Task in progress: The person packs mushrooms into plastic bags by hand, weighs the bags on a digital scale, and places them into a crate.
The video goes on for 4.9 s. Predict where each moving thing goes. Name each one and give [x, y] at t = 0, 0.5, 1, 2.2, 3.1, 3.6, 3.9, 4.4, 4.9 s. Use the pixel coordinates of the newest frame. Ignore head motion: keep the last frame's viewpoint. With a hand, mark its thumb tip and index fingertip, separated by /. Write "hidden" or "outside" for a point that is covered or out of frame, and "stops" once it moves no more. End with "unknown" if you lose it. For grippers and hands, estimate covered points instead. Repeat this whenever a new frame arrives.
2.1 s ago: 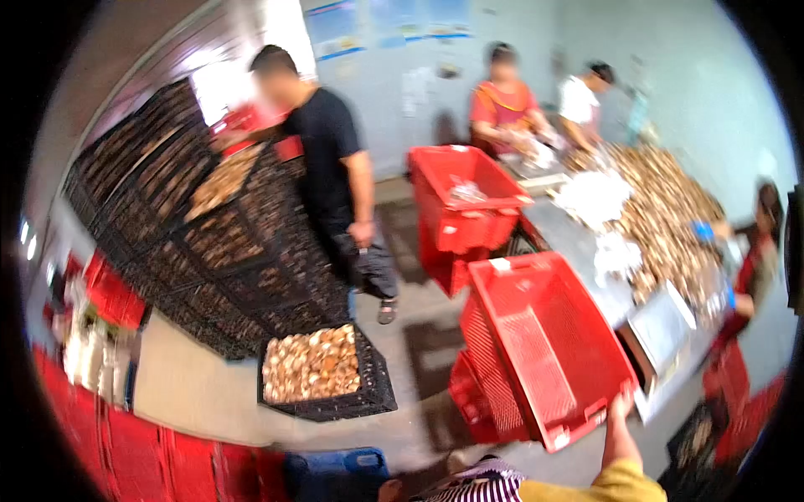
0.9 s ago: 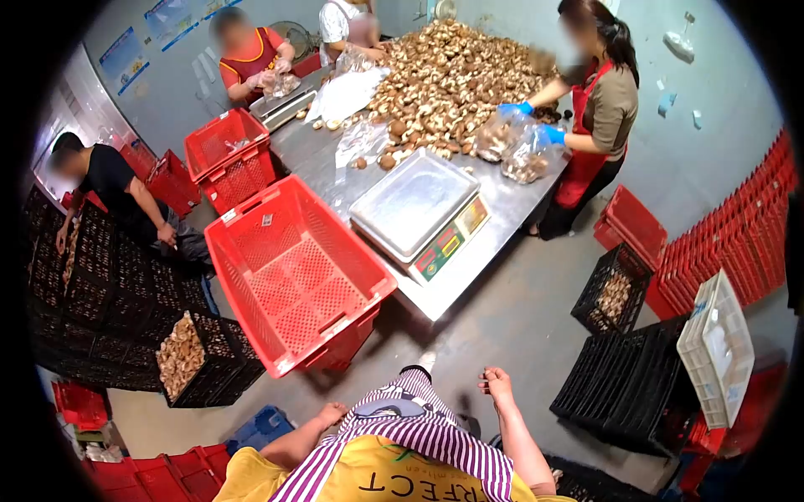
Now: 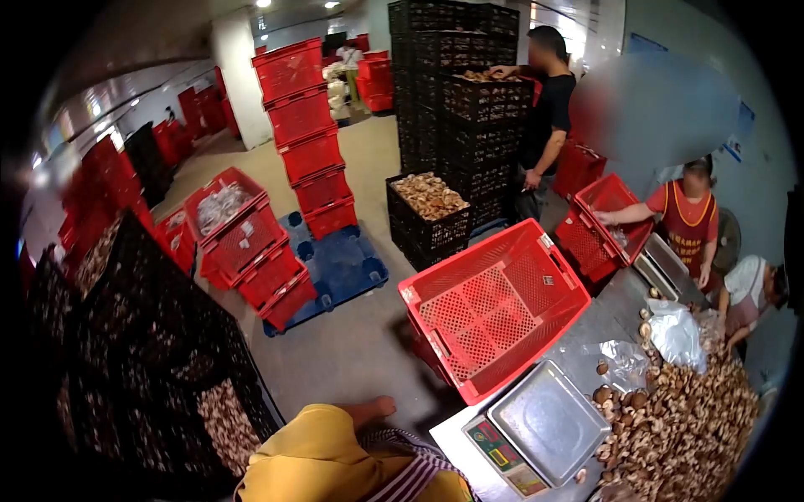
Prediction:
clear bag of mushrooms: outside outside [646, 474] [563, 429] [556, 420] [559, 424] [557, 422] stops
long-stemmed mushroom: hidden hidden hidden hidden hidden [600, 417] [649, 419] hidden hidden
small pale mushroom: hidden hidden hidden hidden hidden [524, 442] [524, 442] [536, 443] [551, 415]

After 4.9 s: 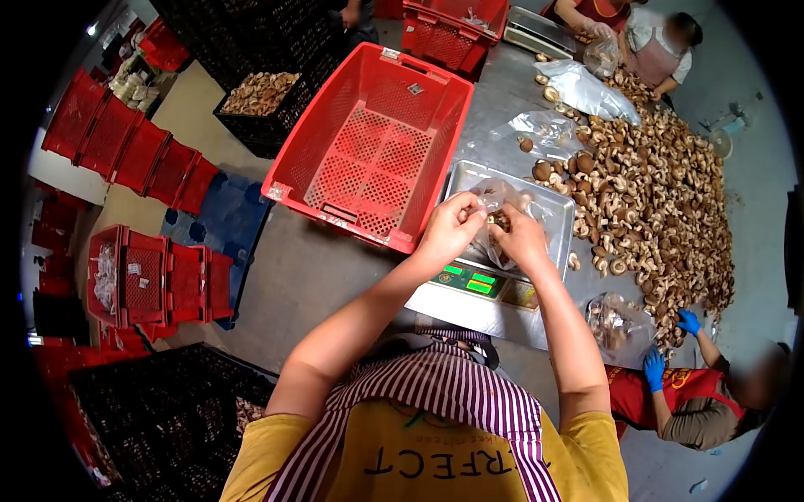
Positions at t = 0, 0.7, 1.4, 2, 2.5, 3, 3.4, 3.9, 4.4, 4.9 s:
clear bag of mushrooms: [505, 223] [497, 235] [508, 234] [535, 224] [553, 214] [523, 216] [559, 217] [539, 207] [371, 169] [377, 217]
left hand: [482, 216]/[482, 211] [469, 215]/[466, 200] [479, 218]/[467, 204] [498, 207]/[498, 215] [562, 230]/[564, 240] [480, 178]/[482, 186] [542, 202]/[544, 207] [512, 234]/[524, 200] [365, 153]/[368, 150] [360, 213]/[366, 215]
right hand: [493, 225]/[502, 214] [522, 226]/[525, 221] [643, 193]/[666, 185] [600, 236]/[593, 241] [565, 202]/[547, 198] [548, 260]/[546, 258] [554, 196]/[538, 199] [523, 233]/[527, 222] [599, 233]/[595, 226] [646, 335]/[670, 337]

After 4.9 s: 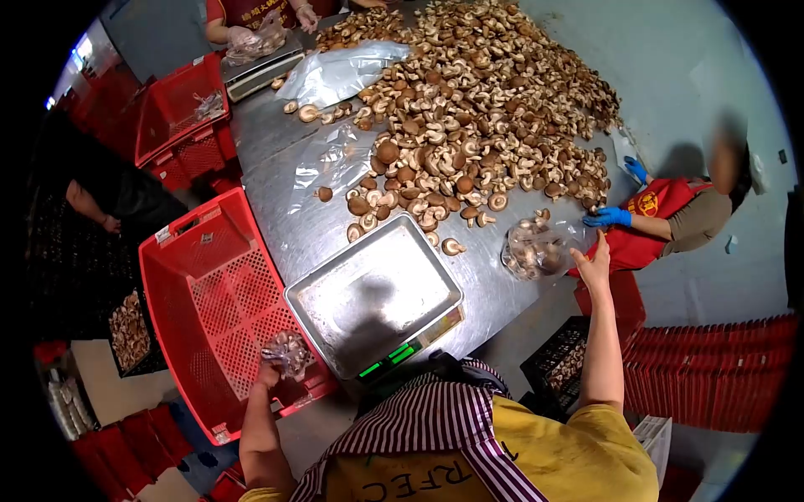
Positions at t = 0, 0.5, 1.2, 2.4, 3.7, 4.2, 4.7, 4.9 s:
clear bag of mushrooms: [540, 248] [537, 257] [353, 329] [360, 336] [352, 336] stops
brown mushroom: hidden hidden hidden hidden [376, 358] [371, 334] [412, 189] hidden
left hand: [275, 365]/[281, 361] [272, 362]/[272, 357] [297, 349]/[294, 338] [318, 384]/[317, 363] [313, 341]/[317, 327] [311, 340]/[316, 327] [315, 345]/[309, 325] [317, 348]/[311, 330]
right hand: [574, 250]/[599, 228] [565, 210]/[561, 217] [404, 304]/[396, 281] [365, 356]/[341, 325] [398, 276]/[389, 249] [359, 329]/[354, 300] [409, 200]/[425, 162] [431, 198]/[437, 171]

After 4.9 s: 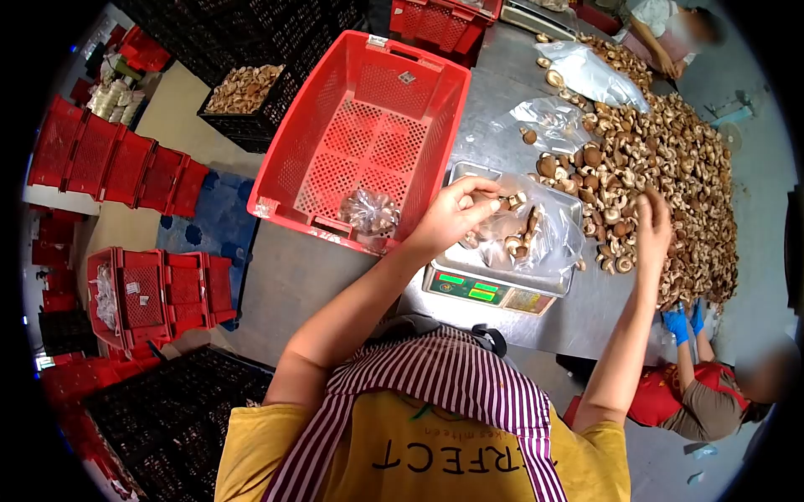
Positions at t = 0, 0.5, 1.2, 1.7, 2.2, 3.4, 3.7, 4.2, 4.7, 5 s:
clear bag of mushrooms: [521, 231] [525, 238] [520, 239] [506, 233] [510, 230] [383, 182] stops
clear plastic bag: [549, 123] [549, 123] [549, 123] [549, 123] [549, 123] [551, 109] [560, 113] [574, 153] [611, 241] [644, 265]
left hand: [497, 206]/[498, 193] [516, 232]/[510, 196] [560, 255]/[556, 263] [497, 183]/[490, 188] [491, 160]/[500, 164] [372, 205]/[380, 202] [375, 194]/[381, 189] [555, 177]/[552, 166] [568, 220]/[569, 223] [620, 269]/[642, 230]
right hand: [642, 199]/[651, 190] [573, 240]/[596, 216] [565, 228]/[549, 214] [511, 283]/[515, 280] [523, 248]/[521, 247] [549, 133]/[550, 123] [557, 127]/[557, 127] [572, 174]/[580, 179] [649, 263]/[646, 260] [656, 277]/[656, 280]

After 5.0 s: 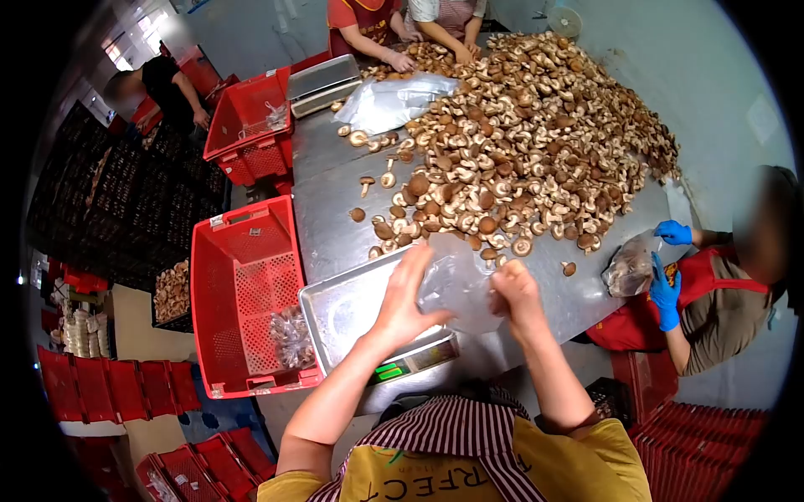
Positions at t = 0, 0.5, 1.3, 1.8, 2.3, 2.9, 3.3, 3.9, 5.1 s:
clear plastic bag: [460, 284] [551, 291] [542, 294] [544, 284] [512, 274] [489, 229] [486, 233] [512, 243] [371, 331]
left hand: [441, 304]/[433, 256] [500, 310]/[489, 271] [492, 301]/[500, 283] [469, 294]/[479, 296] [453, 268]/[465, 266] [437, 201]/[447, 206] [468, 198]/[463, 212] [484, 252]/[487, 247] [333, 322]/[342, 326]
right hand: [494, 277]/[498, 278] [578, 269]/[578, 266] [569, 282]/[569, 276] [590, 259]/[580, 256] [543, 227]/[532, 230] [516, 195]/[509, 206] [483, 205]/[489, 205] [538, 239]/[530, 231] [447, 296]/[442, 301]

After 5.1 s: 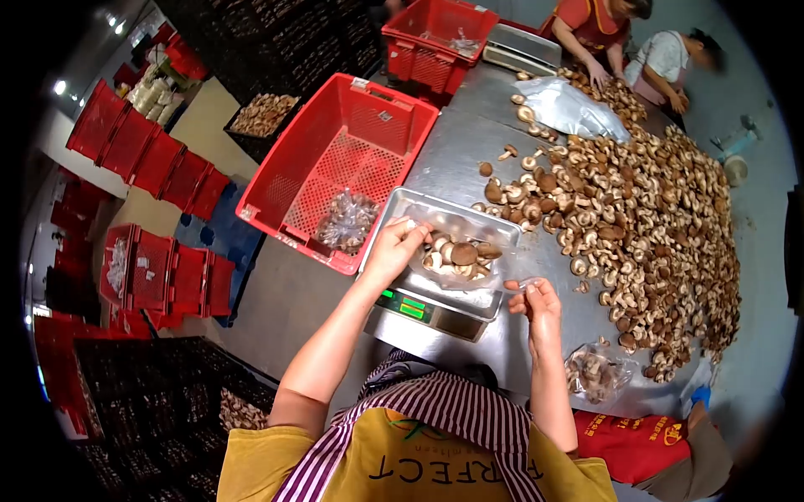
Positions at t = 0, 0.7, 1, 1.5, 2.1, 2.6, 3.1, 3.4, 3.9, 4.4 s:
clear plastic bag: [460, 261] [426, 257] [424, 255] [432, 252] [420, 257] [441, 249] [442, 251] [437, 250] [446, 251] [431, 262]
left hand: [425, 230]/[428, 240] [417, 239]/[408, 232] [408, 237]/[398, 234] [406, 247]/[406, 242] [413, 239]/[405, 239] [407, 240]/[407, 238] [414, 238]/[416, 235] [411, 242]/[410, 239] [418, 233]/[419, 232] [453, 260]/[459, 263]
right hand: [530, 285]/[524, 285] [478, 264]/[474, 250] [450, 260]/[448, 250] [455, 256]/[454, 237] [444, 250]/[442, 237] [437, 230]/[435, 222] [442, 227]/[438, 219] [567, 234]/[562, 216] [508, 249]/[512, 250] [480, 254]/[465, 243]

